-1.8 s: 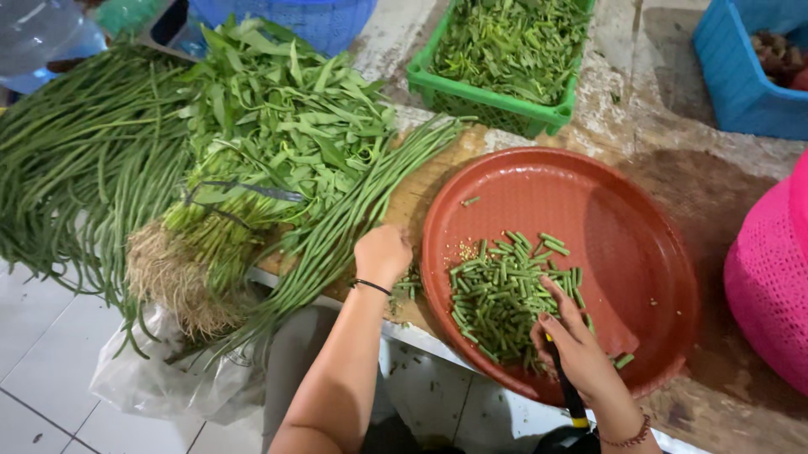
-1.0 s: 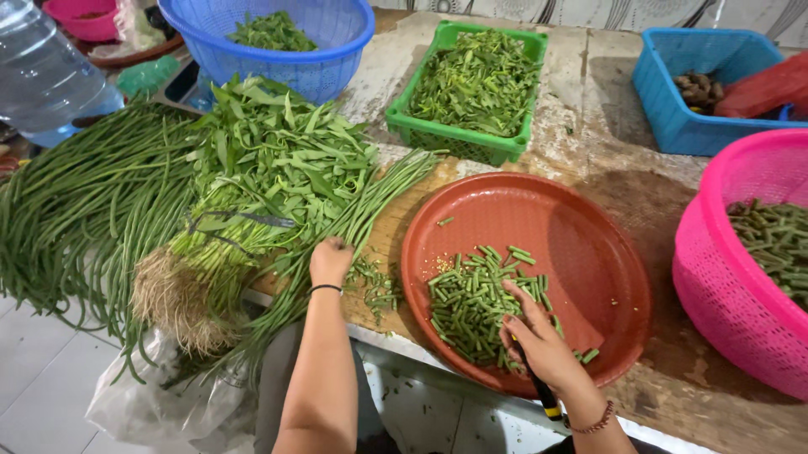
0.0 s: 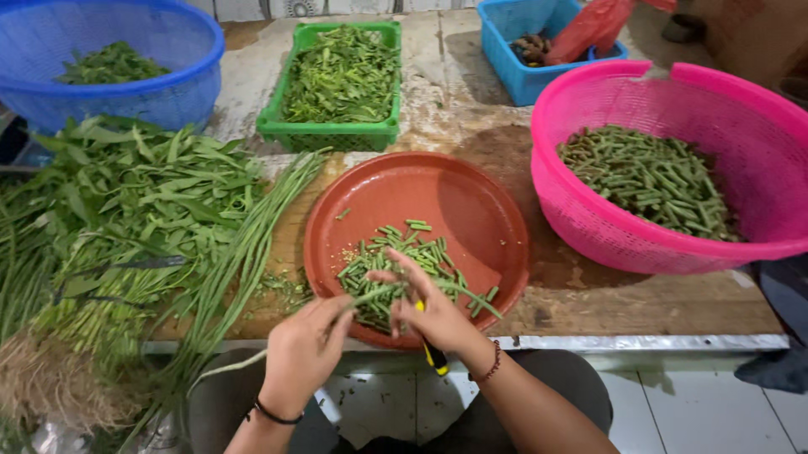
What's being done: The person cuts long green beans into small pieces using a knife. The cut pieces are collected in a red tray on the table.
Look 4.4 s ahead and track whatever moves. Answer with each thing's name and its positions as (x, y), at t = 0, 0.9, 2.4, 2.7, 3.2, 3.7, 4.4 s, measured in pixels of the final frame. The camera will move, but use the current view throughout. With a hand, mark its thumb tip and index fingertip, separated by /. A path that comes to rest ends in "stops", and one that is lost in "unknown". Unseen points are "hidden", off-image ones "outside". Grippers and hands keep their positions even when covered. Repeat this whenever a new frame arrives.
knife with black and yellow handle: (425, 330) (323, 421) (268, 277) (249, 267) (248, 262) (250, 267) (262, 274)
long green bean: (360, 300) (333, 383) (167, 380) (162, 371) (154, 367) (144, 369) (129, 372)
left hand: (348, 315)/(348, 301) (281, 355)/(292, 336) (246, 259)/(257, 259) (235, 257)/(244, 257) (233, 254)/(238, 260) (233, 256)/(236, 264) (217, 249)/(214, 222)
right hand: (396, 301)/(392, 250) (320, 445)/(312, 430) (249, 268)/(243, 239) (231, 261)/(223, 236) (232, 255)/(224, 232) (230, 252)/(226, 240) (240, 253)/(235, 240)

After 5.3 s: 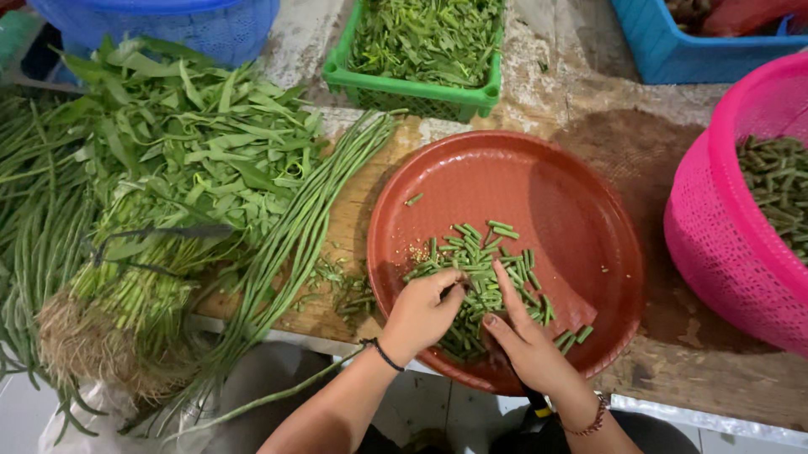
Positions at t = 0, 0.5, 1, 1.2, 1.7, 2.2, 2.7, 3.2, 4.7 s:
long green bean: (316, 377) (311, 372) (319, 371) (314, 375) (315, 370) (317, 369) (318, 374) (313, 373) (315, 356)
left hand: (462, 289)/(464, 282) (450, 287)/(453, 277) (463, 302)/(461, 300) (454, 295)/(454, 284) (450, 293)/(452, 285) (455, 297)/(448, 297) (458, 303)/(454, 295) (452, 299)/(447, 298) (450, 304)/(451, 298)
right hand: (489, 320)/(496, 268) (476, 321)/(486, 269) (481, 313)/(490, 264) (481, 321)/(479, 276) (478, 323)/(484, 272) (477, 318)/(482, 271) (479, 322)/(475, 281) (477, 324)/(485, 272) (477, 323)/(477, 278)

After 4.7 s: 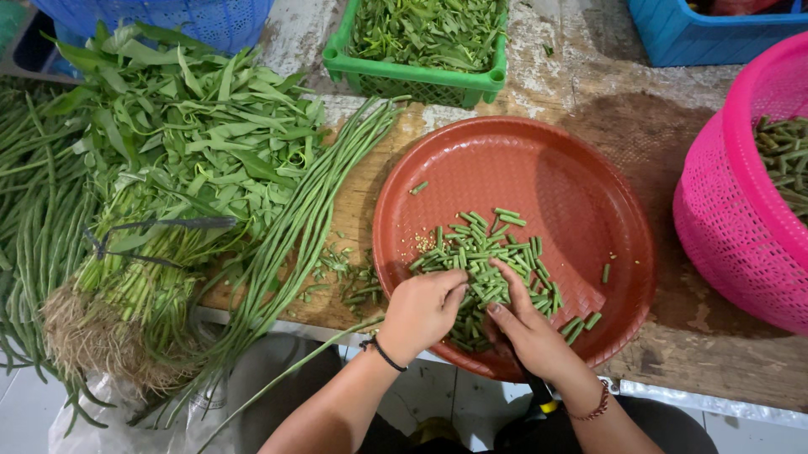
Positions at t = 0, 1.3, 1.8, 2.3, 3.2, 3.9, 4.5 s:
long green bean: (328, 344) (336, 345) (343, 340) (333, 350) (350, 345) (353, 350) (357, 354)
left hand: (465, 289)/(465, 284) (472, 298)/(472, 290) (477, 305)/(481, 295) (461, 294)/(460, 286) (477, 306)/(483, 292) (464, 294)/(461, 291) (468, 299)/(471, 279)

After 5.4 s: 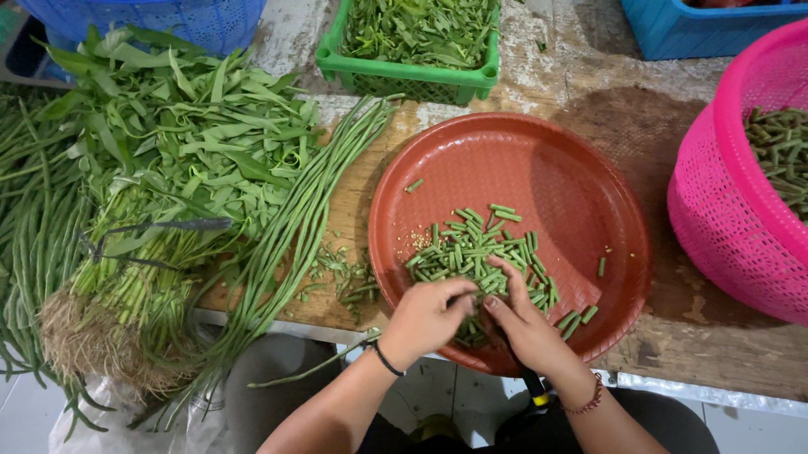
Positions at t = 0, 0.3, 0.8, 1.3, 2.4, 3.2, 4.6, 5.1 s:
knife with black and yellow handle: (511, 349) (515, 351) (525, 358) (540, 359) (552, 370) (543, 356) (540, 362) (528, 350)
long green bean: (362, 343) (362, 340) (369, 337) (398, 346) (403, 355) (413, 366) (466, 373) (452, 365)
left hand: (469, 300)/(473, 291) (464, 289)/(461, 268) (466, 291)/(465, 282) (491, 311)/(496, 298) (496, 302)/(494, 288) (510, 325)/(500, 307) outside outside/(455, 453)
right hand: (490, 303)/(490, 262) (489, 305)/(480, 268) (502, 311)/(499, 263) (513, 303)/(513, 270) (521, 316)/(520, 270) (514, 307)/(544, 250) (505, 337)/(490, 293) (494, 327)/(479, 284)

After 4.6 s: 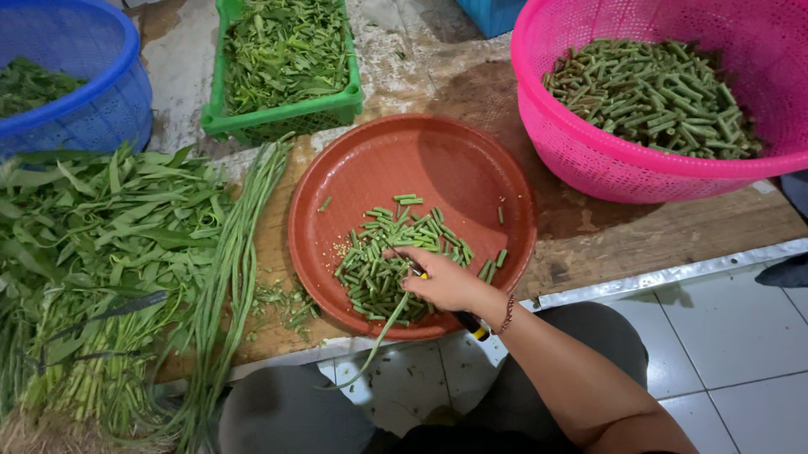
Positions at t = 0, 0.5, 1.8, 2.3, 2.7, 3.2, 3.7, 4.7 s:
knife with black and yellow handle: (442, 296) (432, 291) (433, 271) (422, 261) (431, 259) (425, 265) (425, 261) (428, 269)
long green bean: (385, 328) (374, 326) (338, 263) (347, 262) stops
left hand: outside/(365, 426) (350, 424)/(363, 380) (378, 228)/(381, 229) (380, 228)/(382, 225) (371, 229)/(378, 224) (375, 227)/(377, 228) (383, 230)/(388, 227) (383, 234)/(385, 239)
right hand: (406, 286)/(386, 256) (398, 283)/(378, 253) (412, 249)/(411, 210) (399, 234)/(395, 194) (407, 233)/(397, 206) (406, 243)/(403, 203) (403, 232)/(398, 195) (407, 242)/(404, 200)

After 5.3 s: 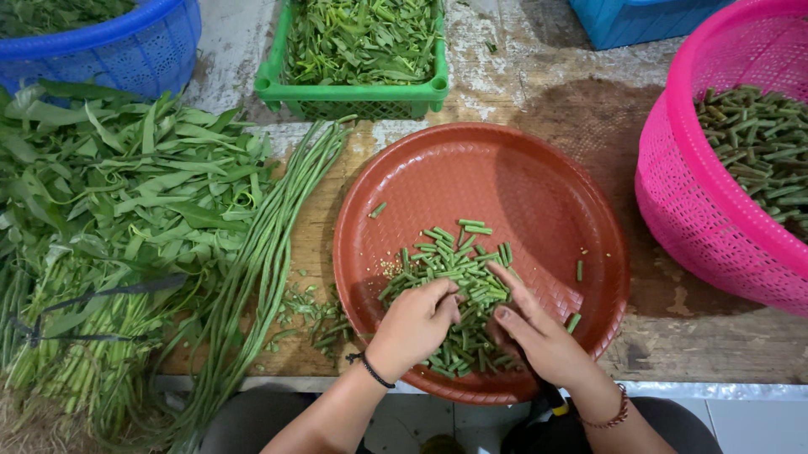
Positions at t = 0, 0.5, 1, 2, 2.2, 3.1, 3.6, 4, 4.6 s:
knife with black and yellow handle: (524, 358) (514, 359) (507, 357) (511, 362) (512, 362) (510, 362) (514, 365) (511, 362) (518, 366)
long green bean: (420, 319) (428, 319) (434, 323) (461, 316) (468, 315) (474, 293) (456, 289) (456, 286) (456, 281)
left hand: (453, 300)/(458, 297) (458, 302)/(460, 307) (470, 310)/(461, 319) (458, 304)/(452, 306) (476, 320)/(475, 316) (465, 306)/(462, 306) (458, 303)/(457, 282) (461, 306)/(455, 308) (455, 300)/(463, 274)
right hand: (497, 318)/(487, 270) (487, 332)/(486, 266) (484, 324)/(483, 273) (486, 330)/(484, 272) (489, 319)/(488, 270) (487, 322)/(480, 283) (489, 328)/(472, 285) stops

